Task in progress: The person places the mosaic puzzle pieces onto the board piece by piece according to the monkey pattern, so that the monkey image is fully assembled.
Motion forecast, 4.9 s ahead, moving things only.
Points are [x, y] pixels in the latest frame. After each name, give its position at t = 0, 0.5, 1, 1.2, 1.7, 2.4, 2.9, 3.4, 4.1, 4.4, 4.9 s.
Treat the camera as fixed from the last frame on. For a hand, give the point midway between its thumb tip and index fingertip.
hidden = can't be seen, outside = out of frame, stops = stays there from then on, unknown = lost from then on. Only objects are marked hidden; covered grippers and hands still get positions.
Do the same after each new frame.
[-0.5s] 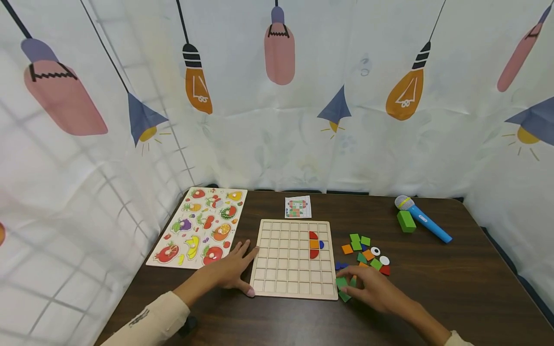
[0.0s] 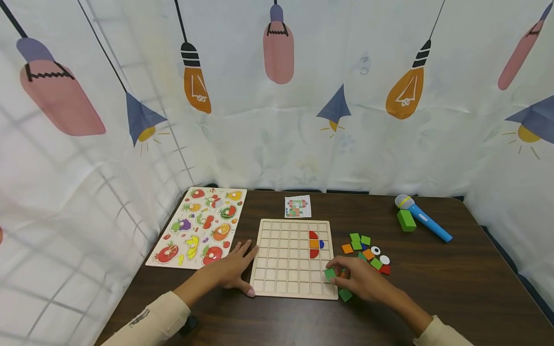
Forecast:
dark green square tile: [330, 274] [323, 267] [311, 261] [308, 259] [304, 254] stops
right hand: [320, 280] [313, 272] [303, 267] [300, 263] [296, 258] [295, 256] [310, 245] [337, 242] [371, 253] stops

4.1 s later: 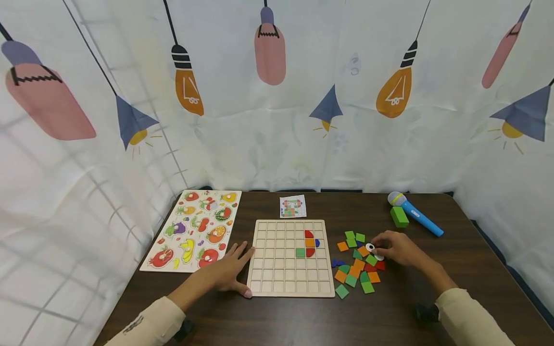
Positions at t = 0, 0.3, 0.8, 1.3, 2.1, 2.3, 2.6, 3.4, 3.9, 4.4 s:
round white eye piece: [370, 247] [370, 247] [371, 248] [371, 248] [367, 239] [364, 243] [355, 246] [329, 247] [317, 246] [305, 242]
right hand: [366, 250] [364, 248] [363, 251] [363, 250] [356, 243] [351, 249] [341, 255] [318, 252] [307, 253] [294, 247]

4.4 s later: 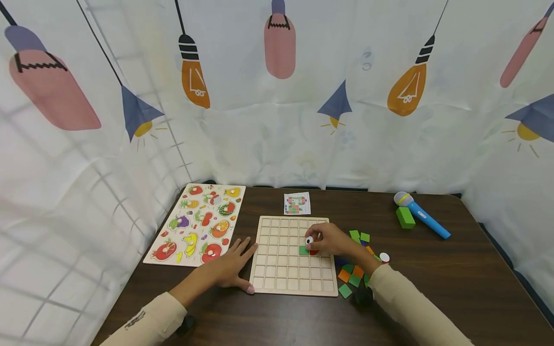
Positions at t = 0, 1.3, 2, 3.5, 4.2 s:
right hand: [298, 245] [295, 244] [295, 243] [319, 230] [360, 240]

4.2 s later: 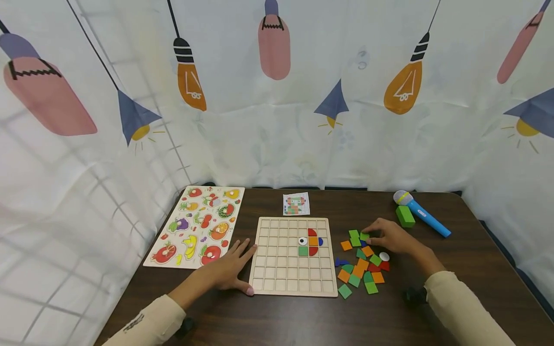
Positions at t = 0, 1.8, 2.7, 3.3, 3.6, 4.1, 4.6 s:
light green square tile: [364, 236] [351, 234] [311, 231] [304, 231] stops
right hand: [359, 240] [340, 238] [298, 232] [293, 233] [293, 233] [296, 228] [333, 228]

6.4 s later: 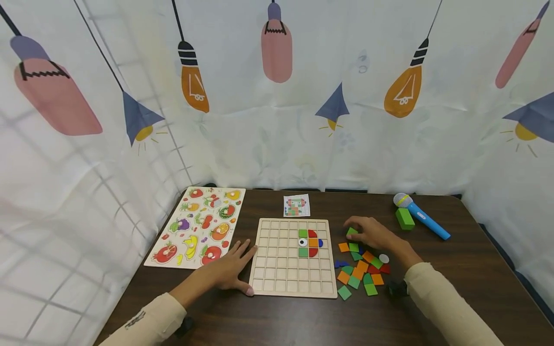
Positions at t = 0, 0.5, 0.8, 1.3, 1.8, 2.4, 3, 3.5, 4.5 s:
light green square tile: [352, 233] [342, 234] [337, 235] [325, 235] [312, 235] [297, 233] stops
right hand: [339, 234] [329, 237] [323, 240] [315, 238] [302, 237] [287, 235] [283, 236] [307, 227] [345, 248]

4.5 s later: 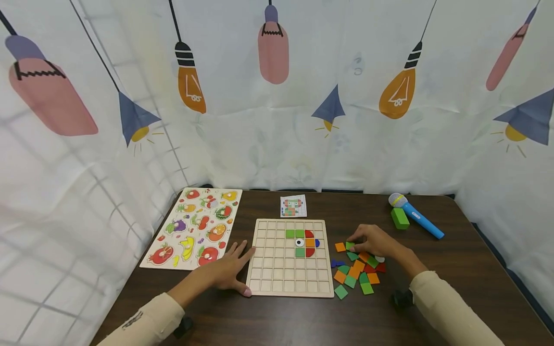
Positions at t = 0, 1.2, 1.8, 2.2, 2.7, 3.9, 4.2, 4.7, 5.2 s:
light green square tile: [351, 246] [348, 240] [331, 234] [315, 231] [296, 230] [280, 233] stops
right hand: [342, 248] [337, 244] [319, 238] [304, 236] [284, 233] [269, 236] [274, 232] [313, 228] [347, 250]

